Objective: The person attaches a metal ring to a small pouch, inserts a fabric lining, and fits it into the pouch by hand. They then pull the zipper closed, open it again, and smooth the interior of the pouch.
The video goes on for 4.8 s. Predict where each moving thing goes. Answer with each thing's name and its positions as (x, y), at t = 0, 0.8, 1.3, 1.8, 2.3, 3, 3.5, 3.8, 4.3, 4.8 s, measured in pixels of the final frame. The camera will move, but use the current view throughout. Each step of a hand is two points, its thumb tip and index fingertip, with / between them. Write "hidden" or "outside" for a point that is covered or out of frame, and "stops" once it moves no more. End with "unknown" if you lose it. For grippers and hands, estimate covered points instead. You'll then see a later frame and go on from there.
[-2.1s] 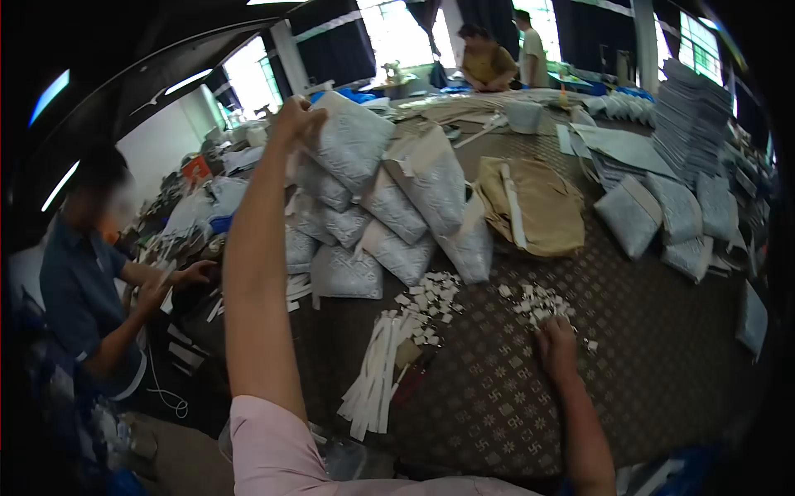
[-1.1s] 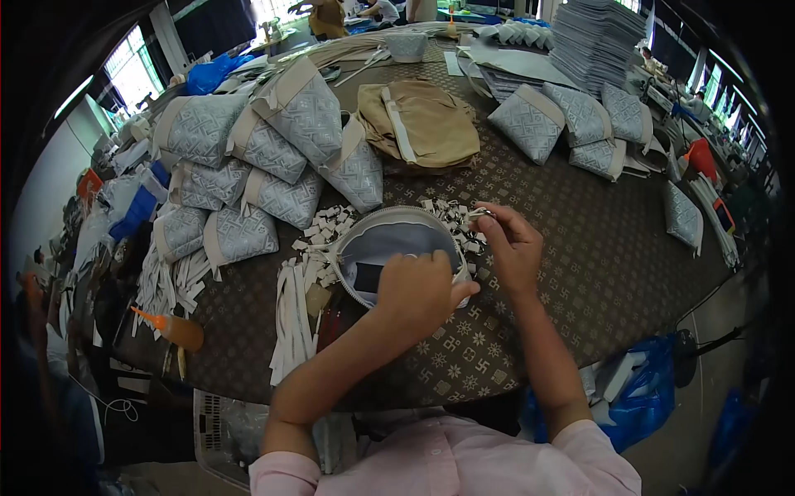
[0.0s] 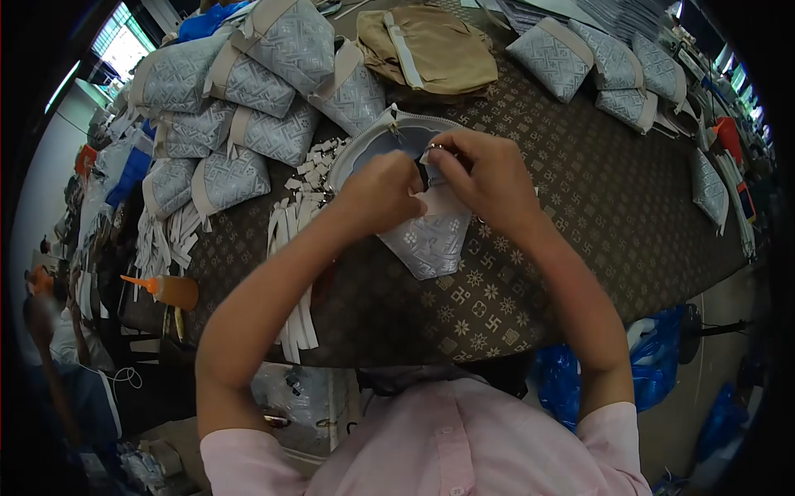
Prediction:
silver patterned zipper pouch: (416, 205) (421, 199) (421, 208) (423, 210) (425, 206) (418, 191) (423, 186) (421, 183) (419, 179) (424, 191)
metal ring with white tab: (430, 153) (430, 179) (422, 195) (428, 190) (430, 190) (435, 200) (443, 202) (441, 209) (439, 216) (437, 220)
left hand: (419, 204)/(411, 183) (431, 217)/(419, 176) (430, 216)/(412, 159) (432, 215)/(412, 165) (433, 216)/(416, 168) (435, 220)/(423, 190) (440, 222)/(425, 207) (443, 228)/(422, 222) (443, 232)/(415, 230) (432, 233)/(408, 222)
right hand: (440, 150)/(438, 139) (436, 174)/(437, 171) (435, 194)/(433, 187) (436, 186)/(437, 190) (438, 186)/(441, 191) (447, 213)/(437, 197) (457, 213)/(449, 197) (455, 223)/(448, 203) (450, 227)/(455, 216) (451, 231)/(454, 217)

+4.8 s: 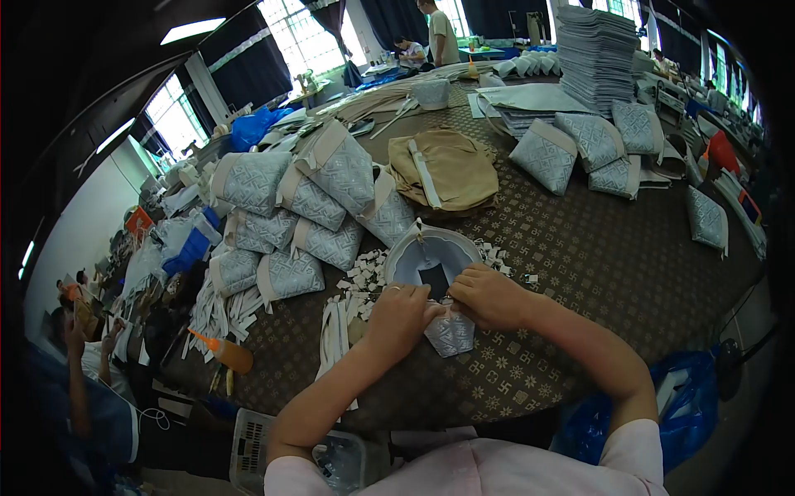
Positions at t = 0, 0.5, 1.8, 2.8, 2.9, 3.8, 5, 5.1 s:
silver patterned zipper pouch: (436, 283) (436, 280) (429, 294) (416, 284) (417, 282) (411, 293) stops
metal ring with white tab: (446, 301) (448, 301) hidden (387, 246) (390, 242) (393, 248) stops
metal ring with white tab: (532, 279) (532, 279) (532, 279) (540, 278) (532, 278) (415, 277) (417, 300) (419, 299)
left hand: (442, 310)/(426, 303) (449, 312)/(440, 302) (462, 273)/(433, 268) (420, 317)/(426, 309) (423, 314)/(428, 305) (420, 317)/(427, 309) (413, 317)/(402, 272) (413, 317)/(404, 272)
right hand: (457, 309)/(458, 299) (460, 308)/(456, 295) (420, 333)/(409, 320) (544, 279)/(542, 277) (539, 277)/(539, 274) (421, 275)/(423, 270) (427, 299)/(426, 297) (428, 300)/(427, 298)

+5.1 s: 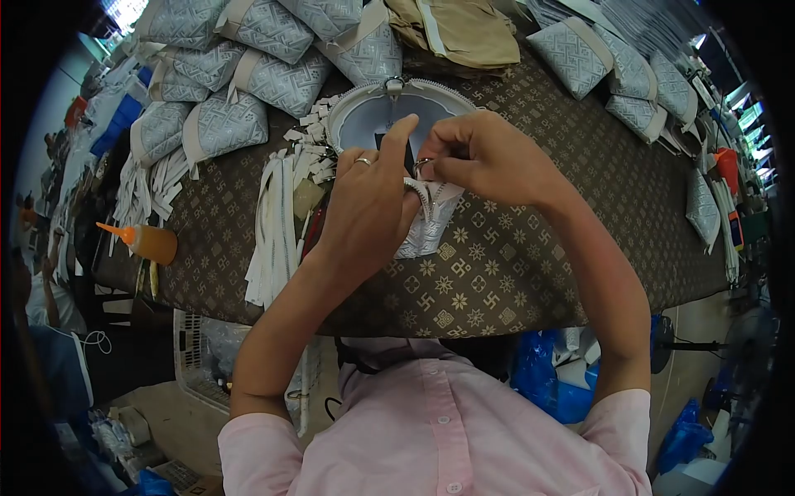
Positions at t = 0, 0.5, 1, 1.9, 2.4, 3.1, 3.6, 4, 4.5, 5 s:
silver patterned zipper pouch: (412, 164) (413, 161) (407, 157) (408, 162) (410, 204) (424, 223) (408, 237) stops
metal ring with white tab: (394, 86) (399, 83) (402, 78) (409, 79) (414, 119) hidden hidden hidden hidden hidden
metal ring with white tab: (424, 167) (428, 169) (434, 173) (436, 190) (448, 267) (466, 280) (449, 294) hidden hidden hidden
tan fabric lining: (453, 30) (453, 30) (453, 30) (453, 30) (453, 30) (453, 30) (453, 30) (453, 20) (487, 28) (517, 75)
left hand: (406, 193)/(409, 119) (414, 189)/(419, 152) (409, 194)/(409, 179) (413, 212)/(411, 200) (414, 277)/(420, 264) (404, 293)/(406, 271) (361, 152)/(370, 120) (437, 35)/(436, 7) (460, 37)/(454, 23) (459, 55)/(455, 40)
right hand: (435, 171)/(433, 167) (452, 193)/(433, 167) (446, 187)/(436, 157) (447, 203)/(442, 190) (461, 276)/(460, 262) (494, 279)/(486, 244) (459, 64)/(468, 34) (461, 40)/(464, 39) (546, 15)/(530, 18) (608, 26)/(587, 26)

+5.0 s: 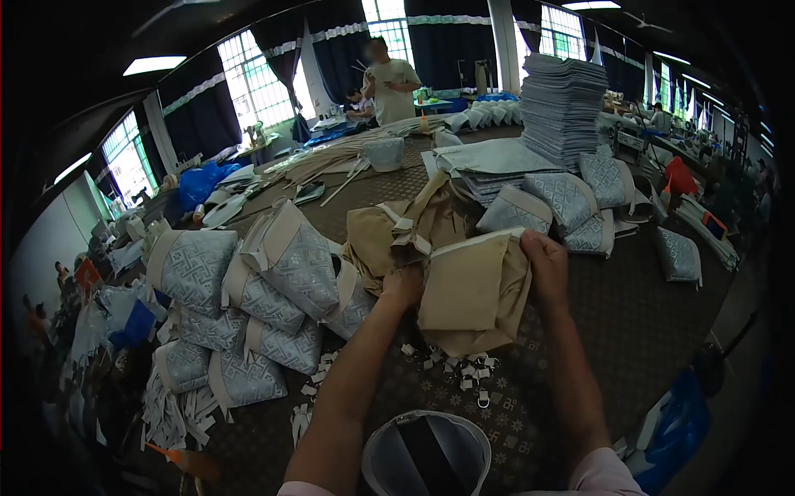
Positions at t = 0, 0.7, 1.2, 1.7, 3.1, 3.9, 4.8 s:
silver patterned zipper pouch: (427, 456) (427, 456) (427, 456) (427, 456) (427, 487) (423, 476) (429, 472)
tan fabric lining: (475, 293) (434, 268) (399, 355) (481, 359) (461, 414) (423, 470) (428, 475)
left hand: (425, 286)/(418, 271) (433, 332)/(397, 263) (334, 373)/(334, 348) (439, 372)/(441, 365) (382, 451)/(383, 425) (394, 470)/(376, 453) (370, 455)/(371, 453)
right hand: (528, 232)/(512, 241) (508, 230)/(480, 202) (433, 335)/(435, 327) (519, 351)/(512, 322) (529, 379)/(514, 360) (448, 457)/(460, 452) (412, 432)/(420, 426)

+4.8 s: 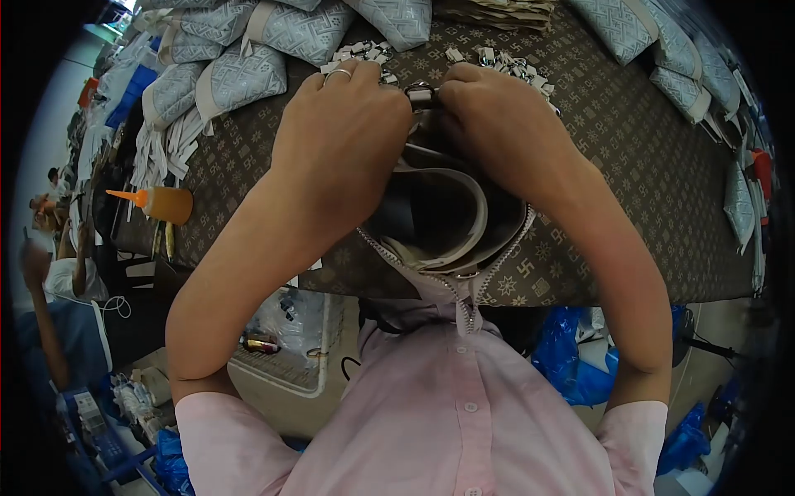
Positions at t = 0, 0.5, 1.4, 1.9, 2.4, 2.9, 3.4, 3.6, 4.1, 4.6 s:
silver patterned zipper pouch: (445, 205) (437, 211) (438, 211) (454, 201) (457, 206) (472, 204) (477, 205) (480, 204) (478, 207) (480, 214)
metal ring with white tab: (420, 93) (418, 95) (426, 92) (434, 99) (433, 103) (453, 96) hidden hidden hidden hidden
tan fabric lining: (447, 198) (444, 198) (450, 196) (468, 197) (468, 202) (482, 201) (486, 196) stops
left hand: (369, 129)/(372, 127) (383, 122)/(375, 121) (421, 109)/(424, 84) (429, 116)/(428, 94) (440, 121)/(435, 97) (470, 118)/(449, 100) (477, 113)/(454, 101) (483, 108)/(458, 98) (486, 102)/(471, 91) (493, 106)/(478, 94)
right hand: (446, 113)/(461, 109) (453, 107)/(460, 108) (445, 106)/(464, 103) (510, 129)/(518, 117) (505, 132)/(521, 126) (521, 133)/(534, 126) (525, 129)/(541, 127) stops

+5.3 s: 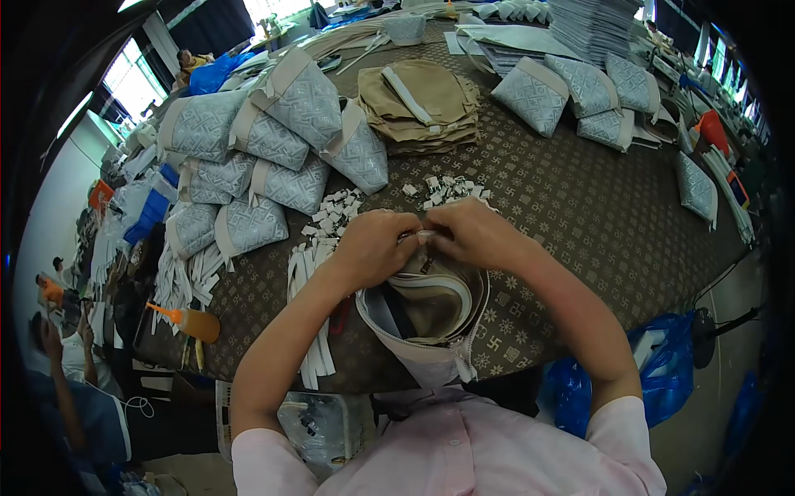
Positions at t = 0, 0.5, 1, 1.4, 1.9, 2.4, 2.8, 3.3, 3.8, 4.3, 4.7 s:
silver patterned zipper pouch: (422, 310) (417, 313) (412, 316) (412, 313) (395, 303) (380, 301) (376, 296) (370, 298) (371, 295) (376, 292) (375, 290)
metal ring with white tab: hidden hidden hidden hidden (397, 351) (362, 315) (338, 290) (325, 292) (328, 295) (337, 298) (336, 294)
tan fabric lining: (431, 295) (427, 299) (419, 300) (416, 301) (405, 291) (369, 273) (363, 255) (353, 262) (352, 261) (360, 261) (359, 257)
left hand: (420, 238)/(412, 233) (409, 247)/(408, 238) (377, 254)/(379, 249) (369, 256)/(368, 251) (360, 238)/(355, 242) (363, 233)/(331, 248) (354, 222)/(340, 221) (348, 228)/(343, 223) (346, 225)/(337, 225) (352, 226)/(335, 225) (345, 224)/(328, 227)
right hand: (437, 240)/(438, 232) (426, 244)/(430, 234) (404, 246)/(406, 240) (402, 241)/(410, 234) (384, 243)/(395, 228) (367, 226)/(376, 212) (359, 207)/(365, 193) (359, 214)/(363, 200) stops

